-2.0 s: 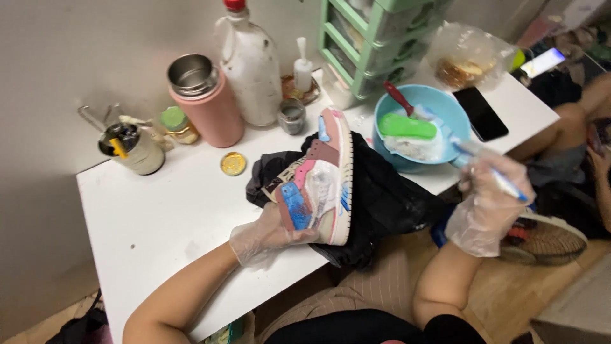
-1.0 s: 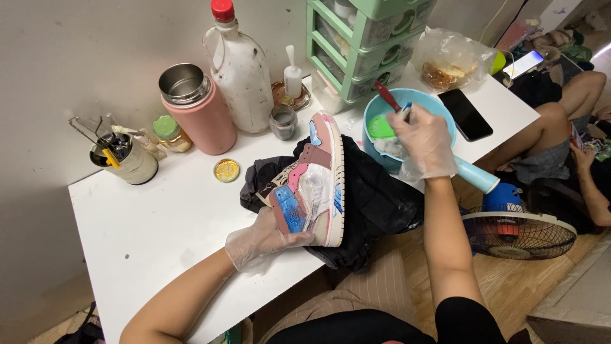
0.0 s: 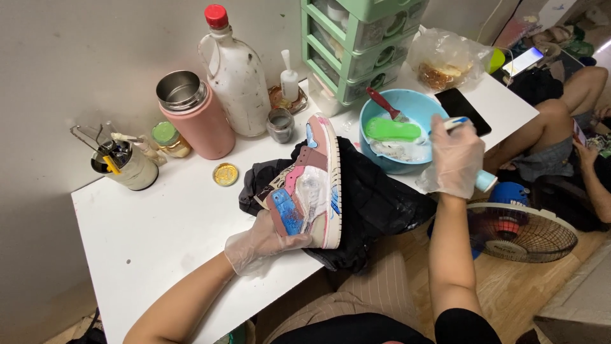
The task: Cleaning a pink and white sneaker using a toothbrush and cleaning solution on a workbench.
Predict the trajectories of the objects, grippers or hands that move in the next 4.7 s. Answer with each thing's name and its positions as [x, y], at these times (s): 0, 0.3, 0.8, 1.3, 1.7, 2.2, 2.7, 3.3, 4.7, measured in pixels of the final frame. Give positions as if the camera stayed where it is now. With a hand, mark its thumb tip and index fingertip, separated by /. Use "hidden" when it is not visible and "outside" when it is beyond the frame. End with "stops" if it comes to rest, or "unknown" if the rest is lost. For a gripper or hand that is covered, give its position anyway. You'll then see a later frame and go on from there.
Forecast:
blue and white toothbrush: [443, 129] [419, 122] [436, 130] [364, 192] [359, 192] [370, 200] [369, 197] stops
right hand: [433, 118]/[438, 135] [411, 116]/[414, 132] [452, 120]/[446, 131] [369, 192]/[375, 192] [371, 186]/[360, 197] [375, 194]/[367, 202] [376, 183]/[369, 195] [376, 182]/[365, 193] [383, 187]/[382, 208]

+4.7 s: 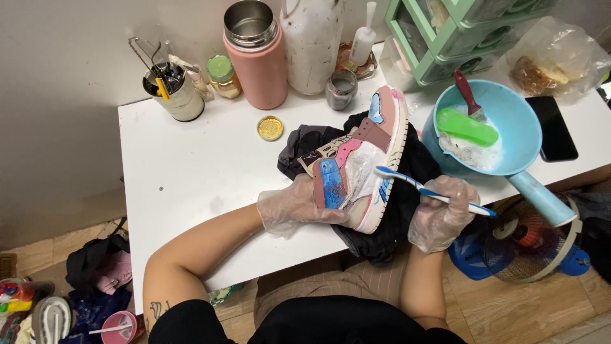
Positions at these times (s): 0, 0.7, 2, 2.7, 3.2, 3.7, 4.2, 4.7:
right hand: [450, 189]/[438, 211] [438, 182]/[422, 197] [443, 182]/[427, 197] [447, 181]/[432, 199] [457, 180]/[440, 197] [447, 187]/[429, 204] [448, 186]/[429, 203] [456, 185]/[435, 202]

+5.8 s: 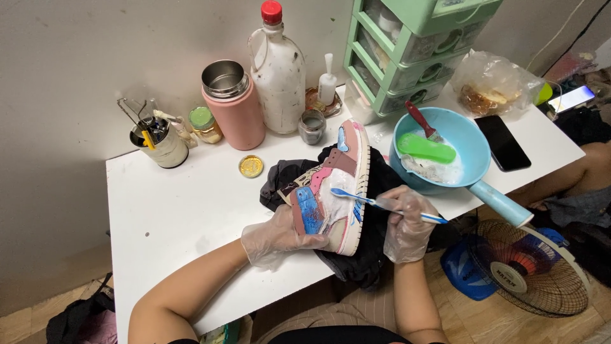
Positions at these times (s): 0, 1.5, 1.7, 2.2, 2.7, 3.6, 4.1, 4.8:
blue and white toothbrush: [388, 207] [401, 206] [397, 214] [388, 212] [394, 202] [389, 210] [392, 203] [397, 215]
right hand: [401, 194]/[388, 207] [421, 188]/[404, 215] [404, 194]/[397, 205] [408, 191]/[396, 213] [412, 192]/[390, 213] [412, 188]/[397, 211] [406, 191]/[392, 202] [427, 190]/[414, 210]

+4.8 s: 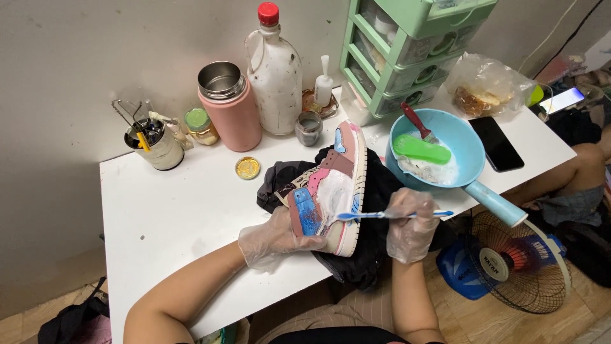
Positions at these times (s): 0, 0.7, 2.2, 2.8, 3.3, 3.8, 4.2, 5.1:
blue and white toothbrush: [394, 215] [391, 207] [430, 213] [476, 175] [452, 166] [471, 155] [421, 180] [373, 201]
right hand: [424, 190]/[411, 210] [410, 194]/[392, 219] [463, 214]/[430, 226] [469, 171]/[475, 168] [437, 160]/[450, 165] [475, 145]/[467, 148] [437, 179]/[431, 179] [386, 212]/[383, 216]

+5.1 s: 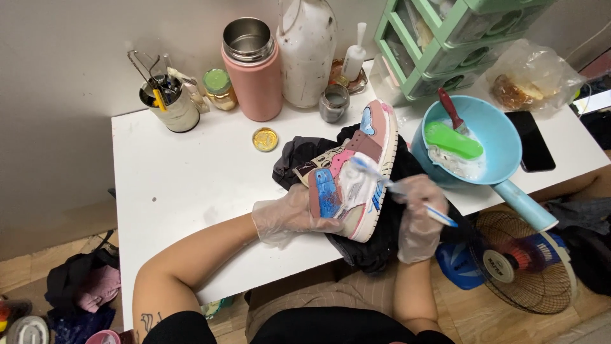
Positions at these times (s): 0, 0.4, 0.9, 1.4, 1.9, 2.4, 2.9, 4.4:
blue and white toothbrush: [403, 193] [411, 215] [410, 213] [418, 219] [405, 210] [421, 204] [428, 214] [406, 208]
right hand: [418, 207]/[410, 209] [425, 219]/[416, 223] [425, 208]/[404, 214] [436, 221]/[410, 218] [435, 216]/[406, 217] [432, 211]/[421, 214] [443, 217]/[427, 219] [426, 202]/[410, 212]

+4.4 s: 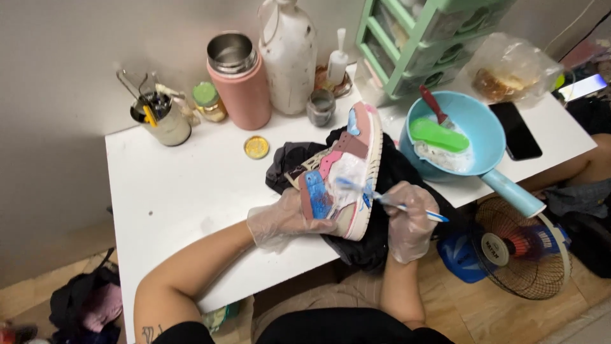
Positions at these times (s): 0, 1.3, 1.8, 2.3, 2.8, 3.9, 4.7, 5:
blue and white toothbrush: [391, 202] [392, 197] [404, 199] [407, 208] [396, 208] [395, 205] [398, 211] [395, 213]
right hand: [409, 194]/[396, 205] [411, 190]/[397, 206] [415, 192]/[399, 200] [415, 196]/[400, 213] [415, 195]/[397, 212] [416, 198]/[407, 215] [422, 225]/[405, 225] [429, 211]/[413, 200]

